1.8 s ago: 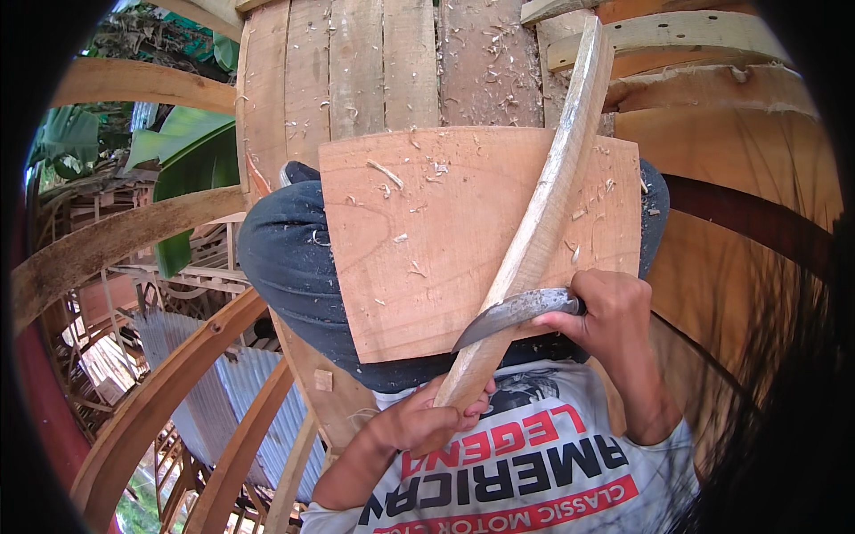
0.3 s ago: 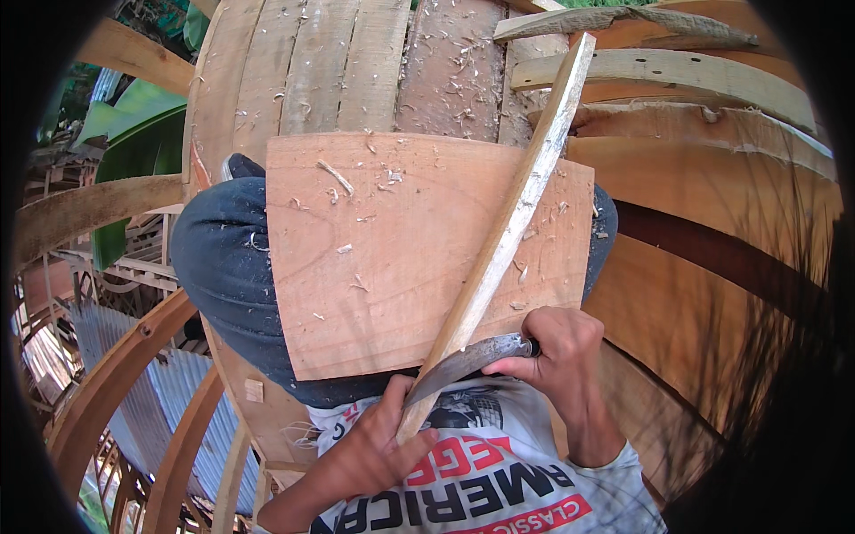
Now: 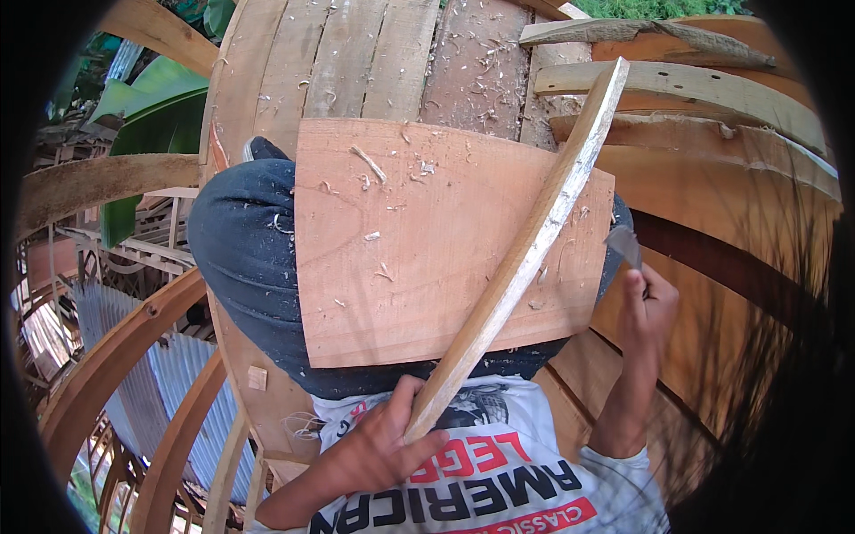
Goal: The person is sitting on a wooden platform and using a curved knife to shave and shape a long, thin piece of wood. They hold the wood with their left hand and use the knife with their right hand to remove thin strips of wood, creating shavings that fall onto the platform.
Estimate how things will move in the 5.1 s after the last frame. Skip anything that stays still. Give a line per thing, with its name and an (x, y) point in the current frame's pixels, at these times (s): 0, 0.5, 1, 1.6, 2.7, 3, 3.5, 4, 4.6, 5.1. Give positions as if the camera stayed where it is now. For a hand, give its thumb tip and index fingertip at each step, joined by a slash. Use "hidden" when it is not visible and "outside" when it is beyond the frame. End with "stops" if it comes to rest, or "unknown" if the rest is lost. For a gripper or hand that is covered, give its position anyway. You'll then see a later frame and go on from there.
long thin wooden slat: (534, 240) (531, 250) (512, 204) (496, 244) (487, 250) (494, 244) (493, 244) (493, 238) stops
curved knife: (625, 250) (535, 345) (523, 346) (474, 375) (560, 264) (550, 297) (482, 347) (480, 359) (464, 358) (468, 363)
left hand: (450, 433)/(426, 397) (446, 433)/(406, 380) (444, 393)/(368, 326) (426, 440)/(363, 387) (424, 450)/(380, 404) (422, 437)/(377, 388) (417, 438)/(374, 389) (429, 432)/(376, 380) (425, 432)/(373, 379) (418, 435)/(372, 382)
right hand: (604, 275)/(618, 296) (526, 360)/(563, 355) (518, 364)/(556, 353) (484, 392)/(528, 373) (569, 293)/(604, 306) (568, 331)/(581, 327) (527, 374)/(534, 359) (515, 392)/(518, 367) (508, 420)/(497, 391) (511, 417)/(497, 392)

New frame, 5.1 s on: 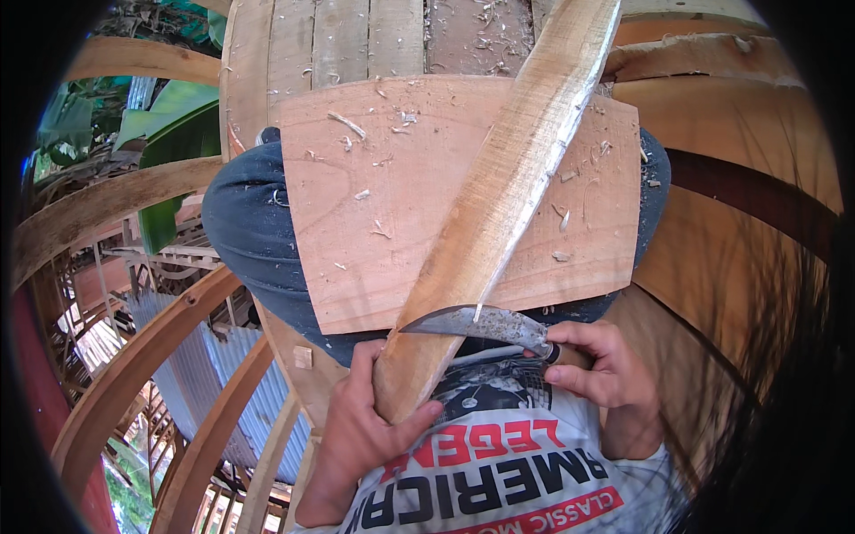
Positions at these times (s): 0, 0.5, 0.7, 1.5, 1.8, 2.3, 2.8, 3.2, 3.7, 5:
long thin wooden slat: (510, 184) (504, 181) (499, 179) (500, 183) (497, 184) (497, 177) (502, 169) (506, 177) (518, 186) (533, 179)
curved knife: (494, 324) (491, 317) (602, 206) (519, 313) (556, 231) (494, 312) (494, 291) (496, 326) (599, 208) (518, 316)
left hand: (440, 404)/(393, 347) (440, 407)/(398, 355) (438, 407)/(400, 355) (437, 403)/(401, 357) (439, 402)/(403, 355) (441, 399)/(402, 355) (441, 394)/(395, 351) (458, 391)/(400, 348) (460, 395)/(404, 364) (465, 398)/(419, 356)
right hand: (541, 386)/(527, 357) (542, 371)/(534, 337) (577, 320)/(579, 285) (582, 360)/(568, 324) (593, 313)/(588, 271) (559, 362)/(549, 321) (538, 353)/(546, 322) (530, 345)/(558, 329) (611, 242)/(642, 262) (529, 328)/(592, 310)

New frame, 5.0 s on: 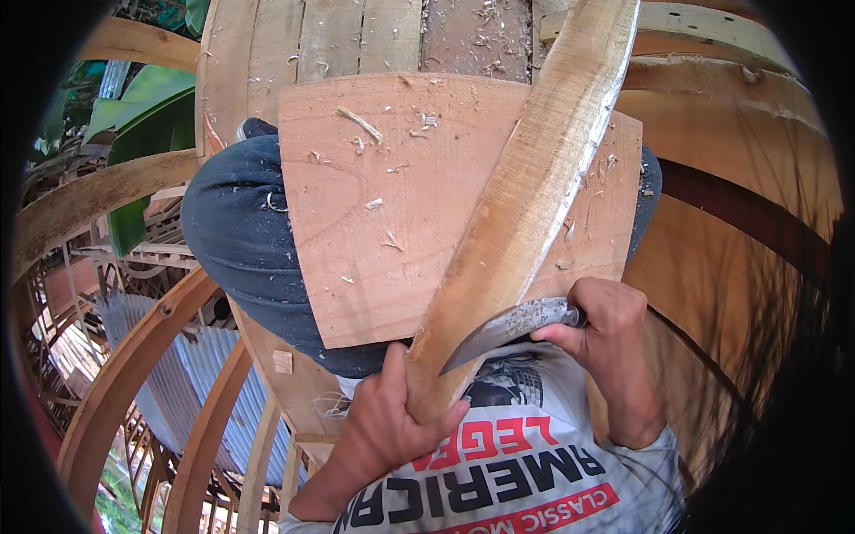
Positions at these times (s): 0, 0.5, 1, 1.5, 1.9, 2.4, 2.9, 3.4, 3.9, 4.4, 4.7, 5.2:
long thin wooden slat: (534, 184) (549, 202) (554, 205) (544, 196) (546, 197) (541, 197) (546, 191) (536, 189) (530, 193) (537, 184) stops
curved knife: (518, 320) (535, 327) (610, 231) (544, 313) (576, 299) (562, 267) (515, 316) (528, 289) (566, 194) (547, 244) (579, 210) (583, 205)
left hand: (469, 403)/(418, 363) (472, 409)/(426, 371) (470, 412)/(424, 375) (474, 410)/(428, 371) (471, 411)/(429, 371) (471, 413)/(434, 363) (449, 416)/(440, 358) (442, 421)/(435, 355) (441, 421)/(433, 361) (437, 419)/(436, 355) (440, 419)/(435, 352) (444, 417)/(436, 359)
right hand: (531, 332)/(589, 313) (542, 336)/(601, 313) (597, 262)/(640, 266) (549, 306)/(608, 294) (563, 310)/(611, 299) (577, 257)/(631, 251) (529, 318)/(590, 297) (550, 281)/(606, 274) (567, 232)/(608, 244) (608, 326)/(585, 301) (630, 292)/(599, 279) (615, 297)/(590, 299)

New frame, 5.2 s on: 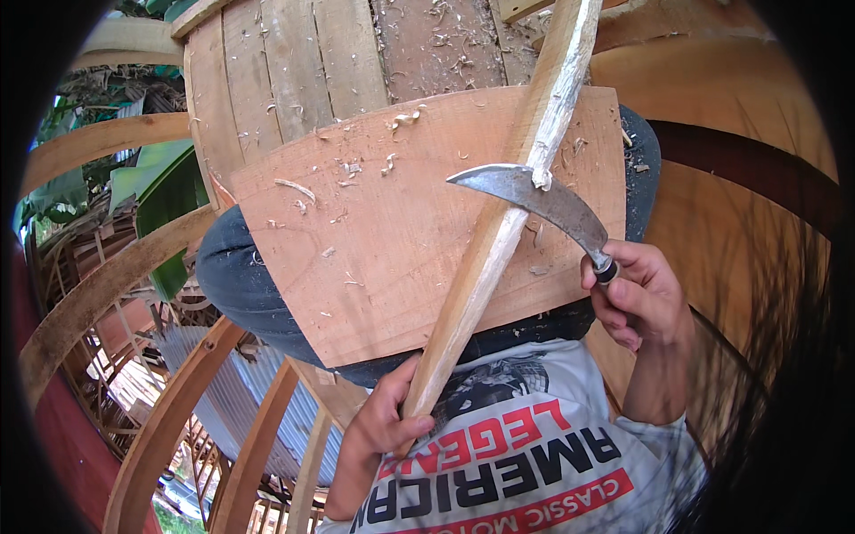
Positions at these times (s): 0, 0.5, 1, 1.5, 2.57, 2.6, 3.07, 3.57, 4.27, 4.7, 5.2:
long thin wooden slat: (520, 184) (523, 186) (530, 189) (537, 190) (532, 186) (535, 185) (538, 191) (559, 181) (505, 170) (497, 189) (503, 195)
curved knife: (550, 203) (553, 203) (544, 219) (521, 267) (580, 180) (584, 178) (656, 139) (618, 141) (571, 125) (568, 128) (572, 131)
left hand: (434, 422)/(442, 365) (435, 424)/(442, 373) (440, 423)/(445, 373) (439, 420)/(443, 369) (438, 414)/(444, 371) (438, 413)/(444, 371) (438, 412)/(449, 368) (443, 412)/(418, 353) (461, 440)/(414, 401) (482, 417)/(448, 368) (478, 416)/(443, 365)
right hand: (595, 299)/(572, 302) (590, 315)/(565, 316) (592, 310)/(570, 314) (587, 327)/(567, 328) (597, 297)/(578, 295) (603, 291)/(583, 290) (624, 270)/(606, 267) (538, 266)/(569, 204) (497, 243)/(511, 174) stops

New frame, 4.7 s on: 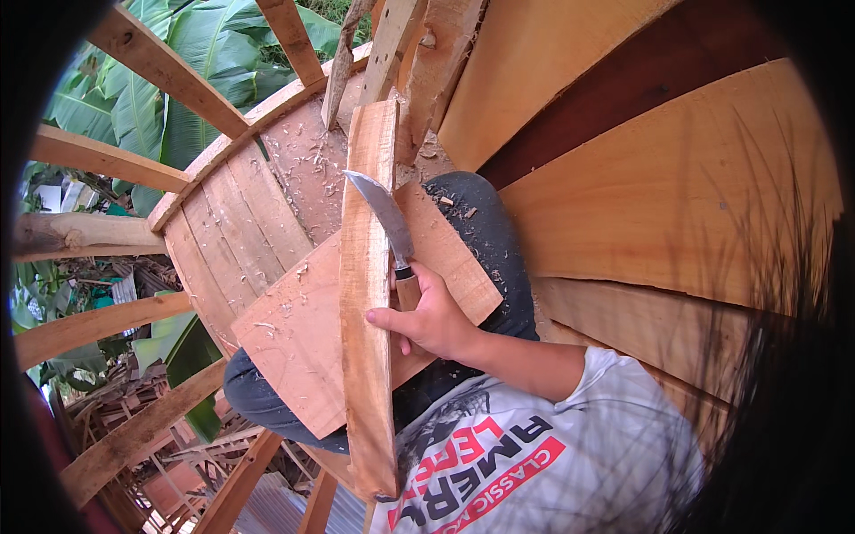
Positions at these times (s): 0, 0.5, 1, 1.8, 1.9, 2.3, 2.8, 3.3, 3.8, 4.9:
long thin wooden slat: (366, 287) (370, 289) (370, 290) (371, 283) (370, 270) (377, 215) (323, 184) (287, 193) (262, 199) (283, 235)
curved knife: (391, 224) (393, 226) (396, 228) (401, 228) (403, 228) (416, 206) (409, 211) (409, 265) (307, 288) (330, 260)
left hand: (436, 441)/(382, 407) (432, 441)/(376, 406) (429, 442)/(371, 407) (391, 454)/(318, 417) (364, 457)/(284, 422) (384, 419)/(319, 389) (376, 388)/(329, 361) (379, 389)/(334, 349) (368, 406)/(315, 369) (374, 411)/(322, 387)
right hand: (370, 315)/(381, 267) (372, 316)/(382, 270) (372, 317)/(384, 273) (374, 318)/(384, 273) (373, 318)/(384, 275) (367, 316)/(388, 285) (428, 271)/(411, 273) (398, 289)/(410, 283) (304, 301)/(362, 249) (333, 282)/(389, 252)

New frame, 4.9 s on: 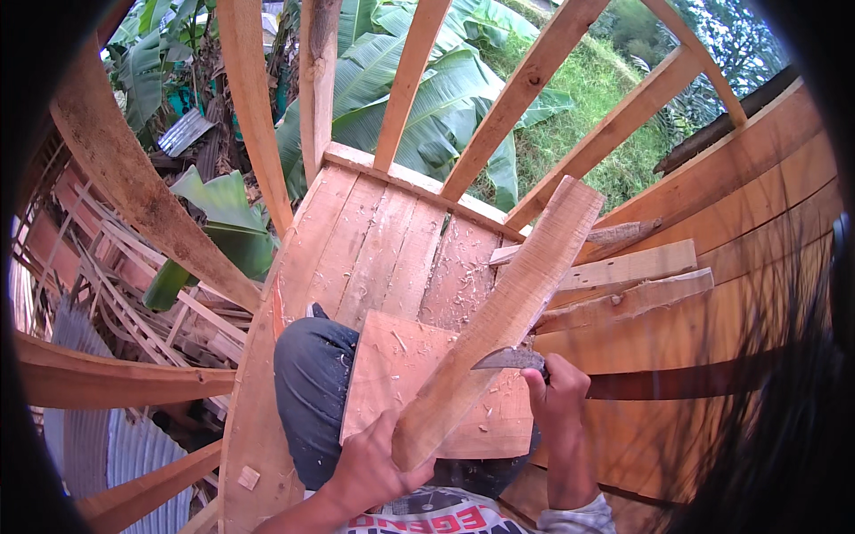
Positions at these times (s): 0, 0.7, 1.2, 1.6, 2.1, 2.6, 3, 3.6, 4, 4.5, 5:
long thin wooden slat: (505, 320) (507, 318) (512, 330) (512, 324) (497, 321) (483, 319) (486, 327) (484, 328) (487, 332) (485, 333) (498, 331)
curved knife: (514, 359) (467, 412) (486, 402) (506, 382) (495, 376) (492, 370) (546, 344) (494, 371) (500, 372) (500, 369) (501, 365)
left hand: (434, 459)/(401, 414) (440, 458)/(416, 407) (422, 464)/(405, 417) (419, 463)/(408, 412) (413, 459)/(404, 410) (407, 456)/(400, 405) (406, 457)/(397, 410) (405, 457)/(396, 408) (406, 457)/(395, 407) (405, 454)/(395, 408) (415, 454)/(405, 409)
right hand: (514, 372)/(543, 383) (496, 448)/(487, 431) (517, 432)/(507, 419) (534, 427)/(517, 406) (501, 412)/(506, 396) (507, 419)/(496, 403) (528, 402)/(525, 388) (508, 423)/(495, 412) (507, 425)/(494, 414) (507, 420)/(494, 410) (505, 408)/(506, 396)

